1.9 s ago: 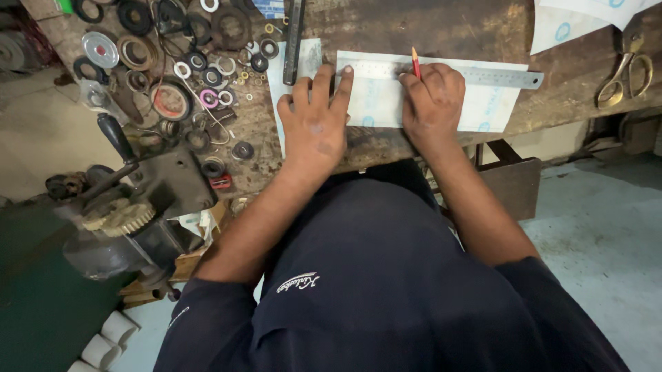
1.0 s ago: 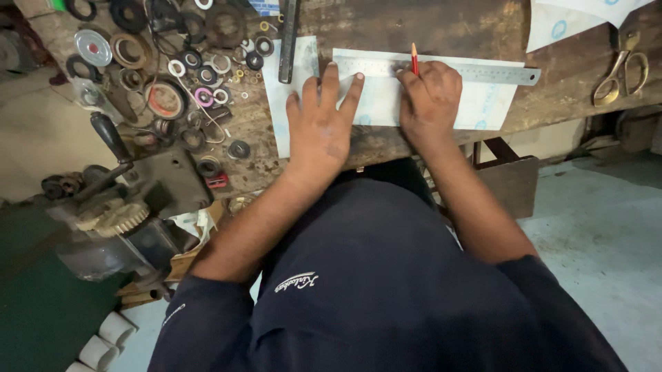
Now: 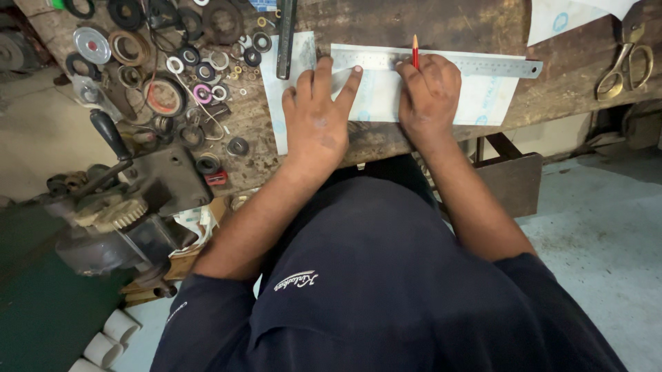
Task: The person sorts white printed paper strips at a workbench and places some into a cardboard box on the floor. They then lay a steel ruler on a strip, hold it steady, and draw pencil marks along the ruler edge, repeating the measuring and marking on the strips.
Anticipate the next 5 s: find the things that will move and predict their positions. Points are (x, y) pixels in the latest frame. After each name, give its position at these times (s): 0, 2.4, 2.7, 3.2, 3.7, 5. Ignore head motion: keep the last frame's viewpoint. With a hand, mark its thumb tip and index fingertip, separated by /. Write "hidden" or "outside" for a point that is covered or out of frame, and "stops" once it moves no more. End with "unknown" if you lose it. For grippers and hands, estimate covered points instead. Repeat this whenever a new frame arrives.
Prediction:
steel ruler: (437, 64) (351, 64) (361, 61) (398, 45) hidden (419, 68)
red pencil: (416, 54) (338, 65) (340, 56) (356, 19) outside (385, 61)
left hand: (335, 110)/(354, 68) (329, 79)/(301, 27) (337, 94)/(308, 35) (355, 108)/(324, 47) (356, 78)/(343, 45) (341, 118)/(359, 64)
right hand: (408, 83)/(400, 65) (351, 83)/(339, 68) (354, 84)/(332, 57) (374, 71)/(363, 53) (364, 37)/(360, 6) (368, 59)/(370, 55)

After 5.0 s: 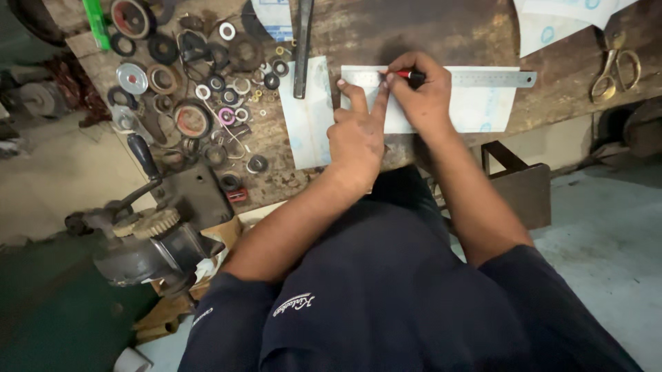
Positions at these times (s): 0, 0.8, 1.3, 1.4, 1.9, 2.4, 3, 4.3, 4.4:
red pencil: (407, 74) (403, 69) (433, 66) (435, 69) (434, 72) (442, 74) (428, 70) (462, 74) (466, 75)
left hand: (366, 131)/(382, 79) (366, 129)/(380, 81) (362, 127)/(381, 78) (374, 140)/(380, 82) (360, 125)/(379, 76) (378, 145)/(379, 77) stops
right hand: (391, 74)/(393, 70) (389, 67)/(391, 66) (422, 65)/(424, 60) (423, 69)/(426, 65) (425, 72)/(427, 70) (431, 73)/(437, 70) (417, 69)/(422, 67) (451, 71)/(456, 67) (456, 73)/(461, 71)

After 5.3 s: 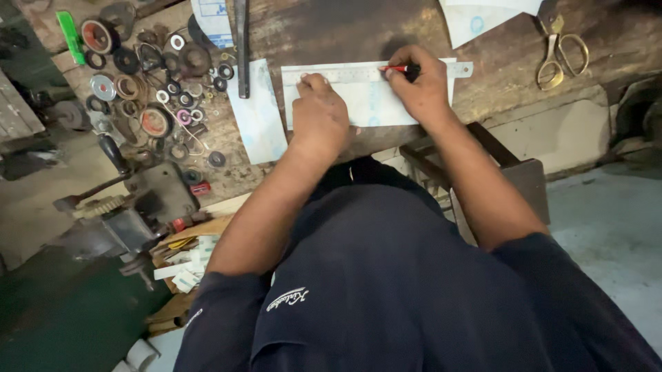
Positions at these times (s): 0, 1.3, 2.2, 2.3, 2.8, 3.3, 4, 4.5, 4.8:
red pencil: (398, 68) (392, 65) (418, 70) (419, 70) (422, 70) (422, 70) (421, 68) (422, 67) (433, 66)
left hand: (355, 131)/(315, 83) (350, 142)/(317, 95) (351, 144)/(314, 101) (351, 143)/(315, 93) (352, 143)/(346, 76) stops
right hand: (391, 70)/(396, 64) (384, 66)/(388, 62) (412, 71)/(417, 66) (412, 70)/(417, 65) (412, 70)/(417, 65) (413, 70)/(419, 66) (413, 67)/(420, 65) (413, 65)/(419, 63) (422, 64)/(426, 61)

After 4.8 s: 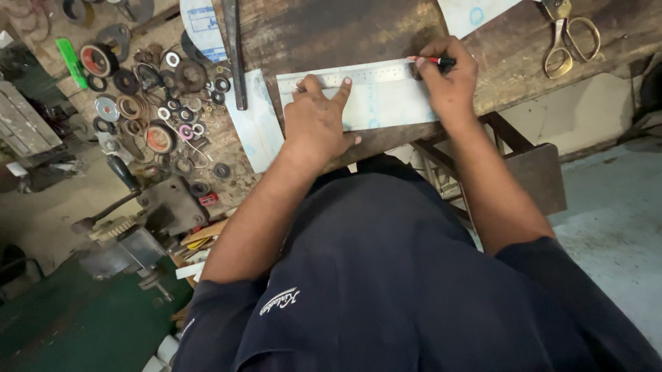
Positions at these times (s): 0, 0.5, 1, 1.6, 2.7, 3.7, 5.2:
red pencil: (432, 60) (413, 81) (409, 70) (329, 91) (359, 89) (357, 85) (345, 87)
left hand: (355, 142)/(345, 80) (352, 145)/(342, 79) (342, 147)/(318, 86) (331, 148)/(318, 99) (330, 149)/(316, 90) (329, 139)/(317, 89) (340, 147)/(339, 84)
right hand: (421, 59)/(425, 55) (410, 84)/(408, 77) (406, 93)/(398, 80) (340, 119)/(325, 100) (360, 115)/(353, 99) (356, 110)/(355, 88) (356, 106)/(350, 91)

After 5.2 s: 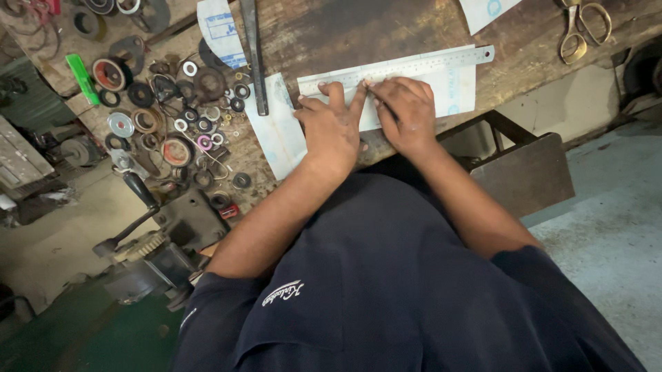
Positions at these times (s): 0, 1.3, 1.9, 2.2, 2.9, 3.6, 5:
red pencil: (367, 84) (379, 79) (389, 77) (391, 76) (413, 74) (419, 70) (421, 62)
right hand: (379, 101)/(373, 87) (388, 97)/(384, 83) (398, 93)/(393, 78) (401, 93)/(396, 77) (413, 80)/(411, 68) (407, 69)/(414, 65) (409, 60)/(410, 58)

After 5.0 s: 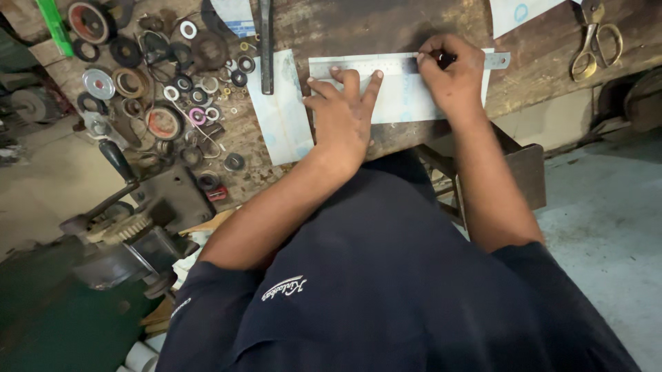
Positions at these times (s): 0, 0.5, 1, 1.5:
red pencil: (435, 58) (436, 53) (498, 59) (419, 74)
left hand: (364, 136)/(372, 75) (359, 113)/(373, 63) (364, 126)/(373, 64) (367, 141)/(368, 71)
right hand: (424, 54)/(425, 52) (423, 51)/(427, 51) (482, 54)/(492, 45) (424, 98)/(423, 79)

